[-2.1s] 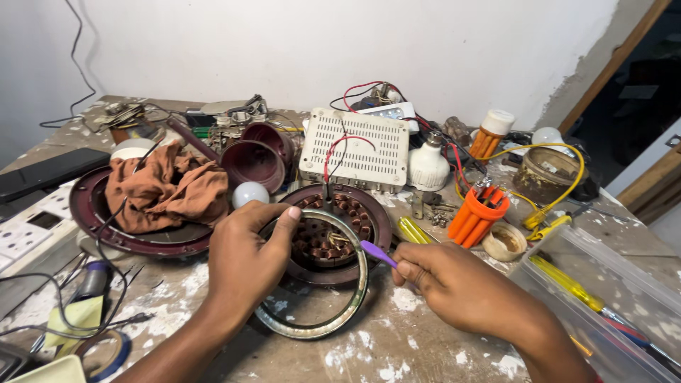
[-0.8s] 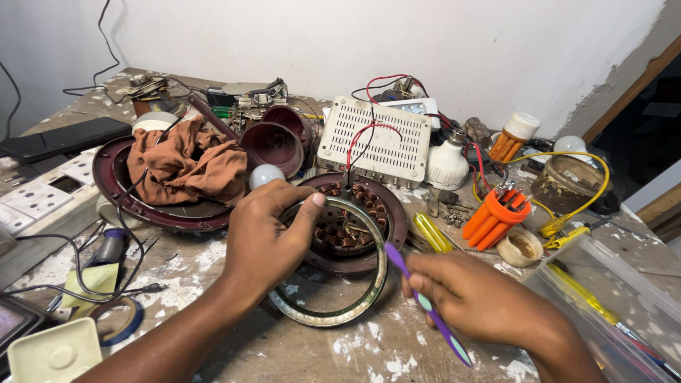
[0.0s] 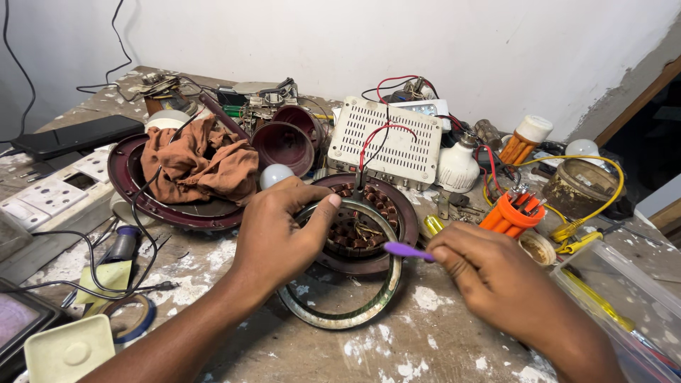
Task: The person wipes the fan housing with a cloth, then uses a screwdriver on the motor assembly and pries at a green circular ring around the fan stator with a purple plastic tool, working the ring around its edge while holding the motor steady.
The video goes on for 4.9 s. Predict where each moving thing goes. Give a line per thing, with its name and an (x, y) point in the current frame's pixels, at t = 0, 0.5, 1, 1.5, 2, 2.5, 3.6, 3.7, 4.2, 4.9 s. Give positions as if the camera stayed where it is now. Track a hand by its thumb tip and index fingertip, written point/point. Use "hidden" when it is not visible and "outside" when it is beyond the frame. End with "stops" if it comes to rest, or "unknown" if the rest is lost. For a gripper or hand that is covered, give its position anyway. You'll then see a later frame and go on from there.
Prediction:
green metal rotor ring: (338, 263) (342, 267) (348, 271) (353, 272) (353, 275) (359, 274) (350, 270) (349, 270) (347, 273) (352, 277)
purple toothbrush: (430, 256) (417, 236) (407, 224) (410, 227) (407, 221) (418, 219) (362, 251) (375, 238) (351, 259) (430, 241)
left hand: (331, 202)/(327, 194) (311, 211)/(339, 199) (318, 204)/(364, 196) (318, 215)/(373, 200) (311, 200)/(380, 204) (314, 196)/(384, 205) (302, 166)/(374, 201) (298, 164)/(374, 201) (293, 166)/(369, 204) (320, 196)/(368, 211)
right hand: (434, 256)/(435, 253) (423, 245)/(430, 232) (412, 223)/(416, 211) (412, 219)/(422, 214) (411, 211)/(422, 209) (421, 208)/(432, 212) (365, 247)/(384, 244) (375, 237)/(393, 239) (352, 261)/(369, 254) (394, 240)/(421, 232)

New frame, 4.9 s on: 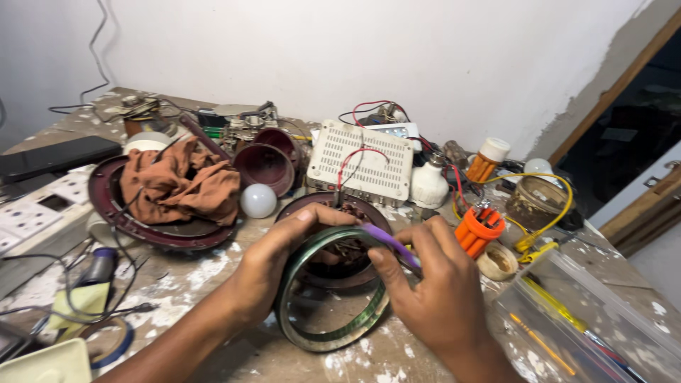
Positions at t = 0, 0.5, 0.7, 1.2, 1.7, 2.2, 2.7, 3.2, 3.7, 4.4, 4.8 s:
green metal rotor ring: (335, 288) (329, 290) (343, 315) (369, 341) (359, 342) (362, 344) (359, 343) (357, 342) (356, 342) (343, 328) (349, 331)
purple toothbrush: (404, 253) (389, 262) (408, 262) (419, 270) (413, 252) (375, 271) (383, 265) (393, 266) (391, 268) (403, 266) (405, 272)
left hand: (304, 214)/(348, 227) (319, 226)/(334, 223) (333, 244)/(338, 244) (342, 272)/(355, 268) (333, 276)/(345, 272) (324, 276)/(347, 267) (328, 278)/(345, 272) (343, 286)/(346, 271) (339, 282)/(343, 274) (329, 267)/(336, 256) (330, 275)/(338, 257)
right hand: (372, 253)/(396, 245) (371, 267)/(384, 245) (380, 282)/(393, 258) (389, 294)/(396, 267) (407, 260)/(405, 249) (377, 284)/(371, 263) (386, 278)/(382, 259) (394, 279)/(391, 264) (396, 281)/(390, 267) (411, 279)/(401, 262) (419, 289)/(409, 267)

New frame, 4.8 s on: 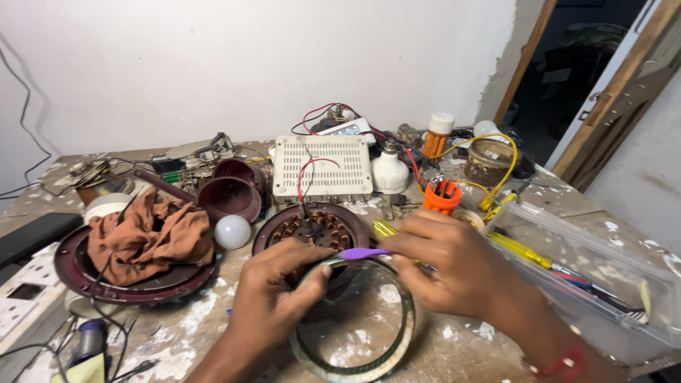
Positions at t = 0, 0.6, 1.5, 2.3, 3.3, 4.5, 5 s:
green metal rotor ring: (352, 318) (377, 303) (341, 292) (344, 287) stops
purple toothbrush: (386, 252) (423, 254) (393, 232) (399, 234) (396, 241) (431, 275) (438, 293)
left hand: (322, 274)/(325, 256) (346, 285)/(331, 259) (320, 257)/(312, 245) (315, 247)/(307, 240) (317, 252)/(308, 245) (311, 248)/(304, 239) (310, 247)/(303, 239)
right hand: (402, 263)/(388, 247) (407, 271)/(400, 241) (396, 238)/(400, 229) (404, 238)/(405, 234) (403, 253)/(408, 244) (429, 281)/(432, 272) (437, 299)/(438, 289)

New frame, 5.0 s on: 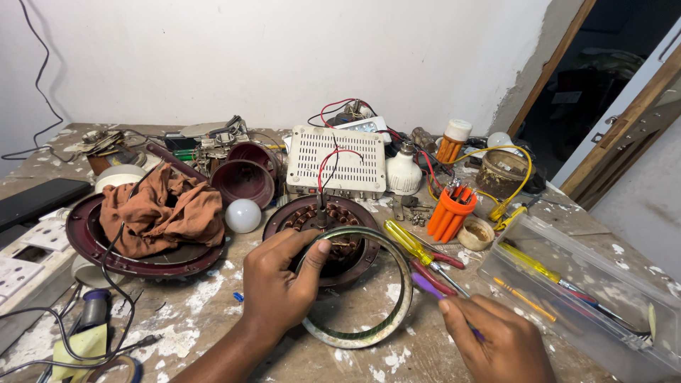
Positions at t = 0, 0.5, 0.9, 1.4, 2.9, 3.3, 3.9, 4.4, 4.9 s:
green metal rotor ring: (354, 286) (355, 288) (357, 288) (365, 289) (361, 295) (366, 298) (367, 294) stops
purple toothbrush: (446, 301) (464, 302) (453, 299) (444, 282) (425, 241) (391, 250) (422, 247) (458, 262) (442, 260)
left hand: (324, 243)/(317, 234) (325, 242)/(318, 235) (323, 241)/(318, 236) (325, 246)/(321, 248) (321, 235)/(322, 266) (322, 236)/(319, 269) stops
right hand: (444, 308)/(445, 297) (471, 294)/(455, 316) (458, 284)/(439, 308) (419, 291)/(416, 274) (435, 248)/(444, 234) (404, 262)/(414, 242) (432, 257)/(442, 244) (456, 270)/(469, 259) (441, 267)/(453, 258)

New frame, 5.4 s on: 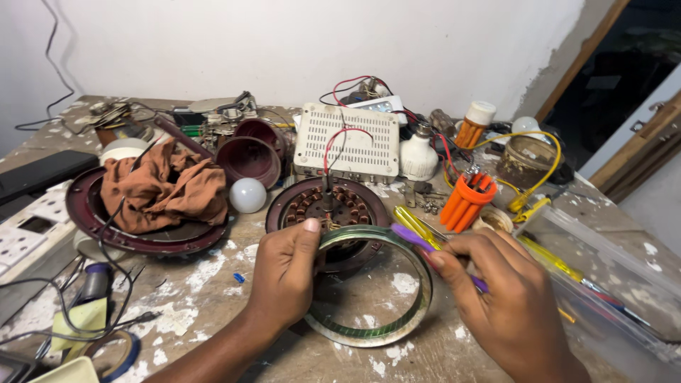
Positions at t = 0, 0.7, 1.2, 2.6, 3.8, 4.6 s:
green metal rotor ring: (367, 285) (362, 288) (357, 286) (362, 289) (355, 283) (352, 280)
purple toothbrush: (437, 253) (436, 269) (459, 322) (453, 251) (410, 237) (450, 273)
left hand: (311, 223)/(310, 265) (303, 225)/(307, 266) (296, 223)/(307, 261) (297, 227)/(294, 258) (315, 228)/(324, 231) (311, 223)/(315, 234)
right hand: (438, 262)/(453, 255) (434, 277)/(451, 272) (455, 325)/(473, 323) (408, 282)/(410, 255) (406, 250)/(411, 231) (443, 284)/(447, 263)

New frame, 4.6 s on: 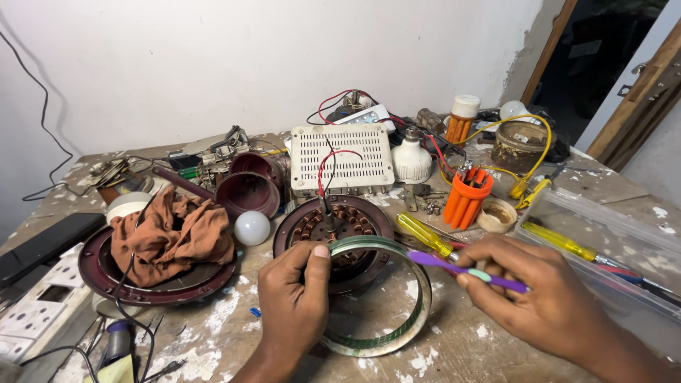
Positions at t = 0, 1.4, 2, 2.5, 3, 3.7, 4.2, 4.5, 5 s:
purple toothbrush: (466, 272) (468, 307) (453, 293) (442, 283) (457, 288) (470, 288) (448, 263) (464, 286) (444, 275)
left hand: (322, 247)/(328, 256) (312, 250)/(322, 263) (312, 246)/(318, 267) (313, 247)/(318, 262) (317, 242)/(320, 254) (320, 237)/(319, 261) (323, 239)/(328, 252) (322, 236)/(327, 251) (316, 241)/(315, 268)
right hand: (461, 284)/(461, 264) (465, 320)/(469, 297) (451, 305)/(458, 283) (439, 294)/(445, 273) (455, 299)/(459, 277) (471, 302)/(475, 278) (452, 278)/(453, 259) (466, 301)/(470, 283) (446, 291)/(448, 275)

